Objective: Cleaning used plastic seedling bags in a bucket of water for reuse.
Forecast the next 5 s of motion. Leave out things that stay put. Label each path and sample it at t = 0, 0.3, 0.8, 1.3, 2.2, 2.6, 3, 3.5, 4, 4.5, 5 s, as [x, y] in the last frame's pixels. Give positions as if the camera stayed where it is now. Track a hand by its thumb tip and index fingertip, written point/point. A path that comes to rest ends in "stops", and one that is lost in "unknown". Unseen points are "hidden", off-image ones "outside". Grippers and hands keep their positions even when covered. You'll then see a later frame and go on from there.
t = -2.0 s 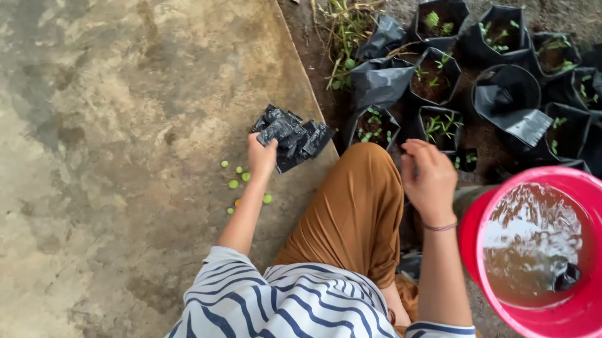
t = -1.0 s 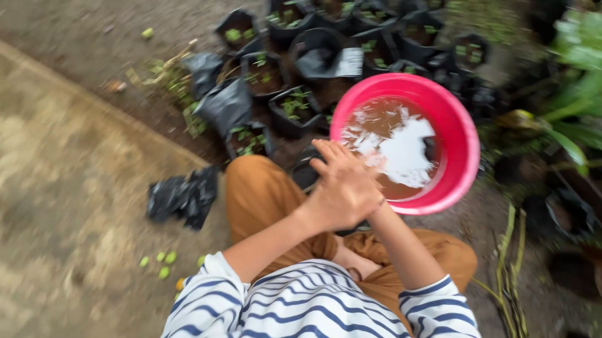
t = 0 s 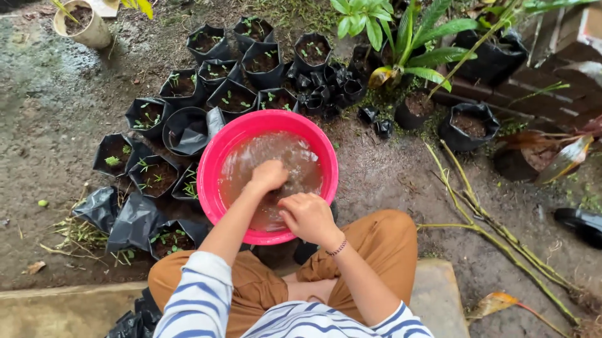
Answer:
small crumpled black plastic seedling bag: [278, 186] [267, 181] [268, 192] [280, 160] [285, 179] [278, 161] [283, 152] [280, 155] [281, 152] [290, 157] [293, 155]
left hand: [285, 173]/[279, 173] [268, 178]/[261, 174] [271, 174]/[266, 173] [272, 165]/[276, 151] [274, 178]/[281, 170] [268, 164]/[265, 157] [268, 164]/[267, 152] [266, 161]/[267, 146] [271, 157]/[271, 148] [274, 158]/[278, 145] [277, 154]/[273, 151]
right hand: [283, 212]/[282, 207] [279, 216]/[281, 208] [281, 217]/[282, 210] [292, 161]/[288, 147] [292, 181]/[292, 174] [291, 164]/[291, 158] [294, 159]/[294, 143] [294, 161]/[290, 141] [290, 154]/[285, 142] [303, 149]/[296, 139] [301, 147]/[304, 149]

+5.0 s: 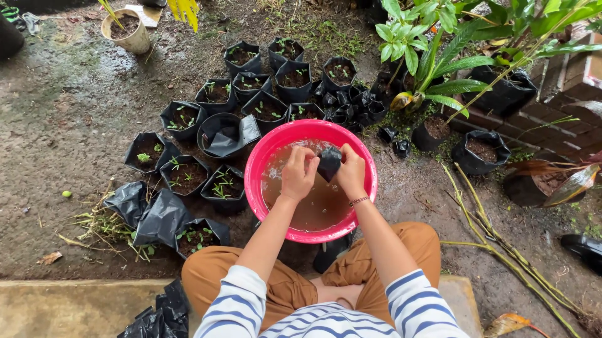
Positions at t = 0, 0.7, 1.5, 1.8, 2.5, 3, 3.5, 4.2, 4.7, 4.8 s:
small crumpled black plastic seedling bag: [328, 162] [326, 155] [323, 156] [325, 153] [321, 159] [314, 163] [319, 166] [329, 161] [321, 159] [322, 162]
right hand: [333, 156]/[336, 158] [334, 159]/[333, 165] [334, 156]/[329, 146] [334, 155]/[328, 146] [327, 152]/[318, 152] [328, 164]/[324, 151] [323, 159]/[322, 157] [337, 151]/[334, 152] [326, 162]/[325, 150] [322, 171]/[325, 148]

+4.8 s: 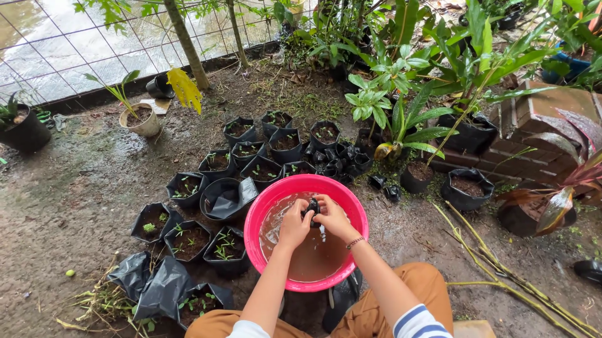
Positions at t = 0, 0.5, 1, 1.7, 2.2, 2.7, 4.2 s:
left hand: [313, 212]/[308, 207] [300, 205]/[302, 200] [291, 202]/[290, 199] [306, 216]/[301, 198] [304, 213]/[300, 197] [299, 214]/[296, 203] [313, 216]/[310, 214]
right hand: [313, 219]/[314, 198] [314, 214]/[313, 205] [308, 220]/[312, 217] [315, 215]/[318, 208] [321, 212]/[318, 204] [314, 210]/[314, 207] [315, 208]/[318, 211]

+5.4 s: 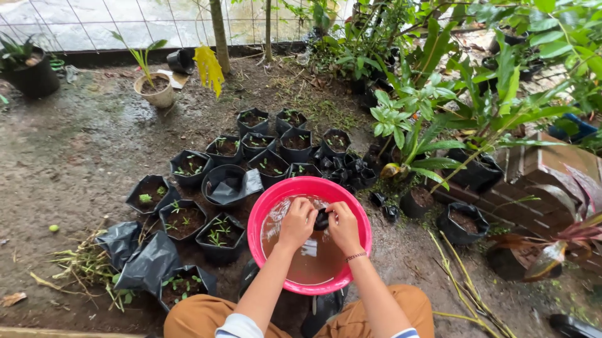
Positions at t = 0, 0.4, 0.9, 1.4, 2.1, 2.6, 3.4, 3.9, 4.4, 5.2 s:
small crumpled black plastic seedling bag: [321, 220] [316, 218] [316, 221] [315, 228] [313, 228] [313, 215] [312, 222] [310, 222] [309, 222] [304, 208]
left hand: [316, 211]/[313, 212] [310, 215]/[309, 212] [305, 221]/[304, 219] [304, 231]/[308, 222] [305, 231]/[305, 222] [303, 220]/[304, 216] [309, 224]/[304, 224] [302, 229]/[305, 219] [303, 228]/[308, 217] [303, 199]/[303, 195]
right hand: [332, 214]/[327, 212] [322, 216]/[321, 216] [325, 223]/[327, 221] [323, 232]/[321, 227] [322, 233]/[321, 226] [325, 226]/[325, 215] [311, 228]/[317, 221] [318, 225]/[316, 217] [316, 225]/[318, 213] [306, 211]/[313, 194]

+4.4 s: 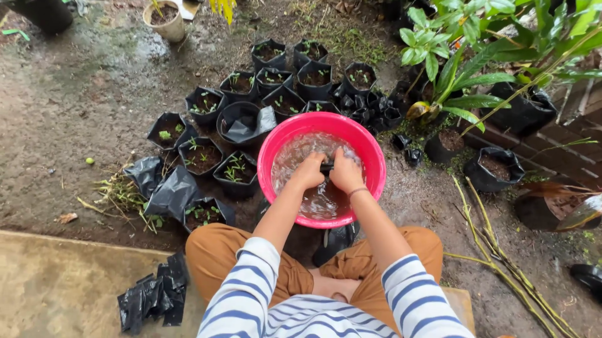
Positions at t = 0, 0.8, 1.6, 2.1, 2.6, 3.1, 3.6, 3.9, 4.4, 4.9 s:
small crumpled black plastic seedling bag: [326, 167] [321, 152] [337, 148] [331, 134] [328, 133] [330, 134] [325, 135] [326, 133] [325, 139] [330, 145]
left hand: [320, 173]/[325, 162] [320, 143]/[320, 138] [323, 150]/[322, 149] [332, 147]/[317, 156] [319, 146]/[315, 144] [323, 149]/[316, 137] [310, 142]/[308, 137] [305, 135]/[309, 136] [313, 149]/[310, 145] [323, 145]/[316, 145]
right hand: [333, 170]/[337, 158] [323, 155]/[331, 138] [347, 134]/[343, 134] [344, 135]/[341, 133] [344, 134]/[342, 140] [348, 134]/[345, 141] [344, 137]/[342, 144] [344, 137]/[341, 144] [345, 140]/[344, 136] [345, 143]/[339, 134]

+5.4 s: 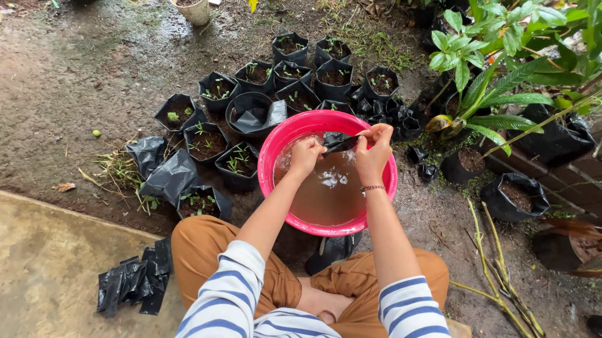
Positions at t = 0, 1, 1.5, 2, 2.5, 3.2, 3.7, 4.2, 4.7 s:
small crumpled black plastic seedling bag: [340, 143] [338, 146] [339, 160] [332, 172] [336, 156] [337, 147] [318, 144] [341, 152] [305, 132]
left hand: [325, 147]/[321, 153] [342, 155]/[327, 137] [336, 161]/[333, 153] [331, 181]/[331, 170] [332, 163]/[331, 161] [334, 145]/[335, 139] [313, 131]/[312, 131] [343, 158]/[340, 152] [302, 129]/[298, 112]
right hand: [360, 137]/[371, 129] [359, 138]/[364, 132] [345, 144]/[346, 137] [337, 180]/[337, 178] [346, 154]/[341, 150] [339, 144]/[344, 125] [323, 162]/[335, 167] [344, 160]/[345, 154] [354, 165]/[344, 144]

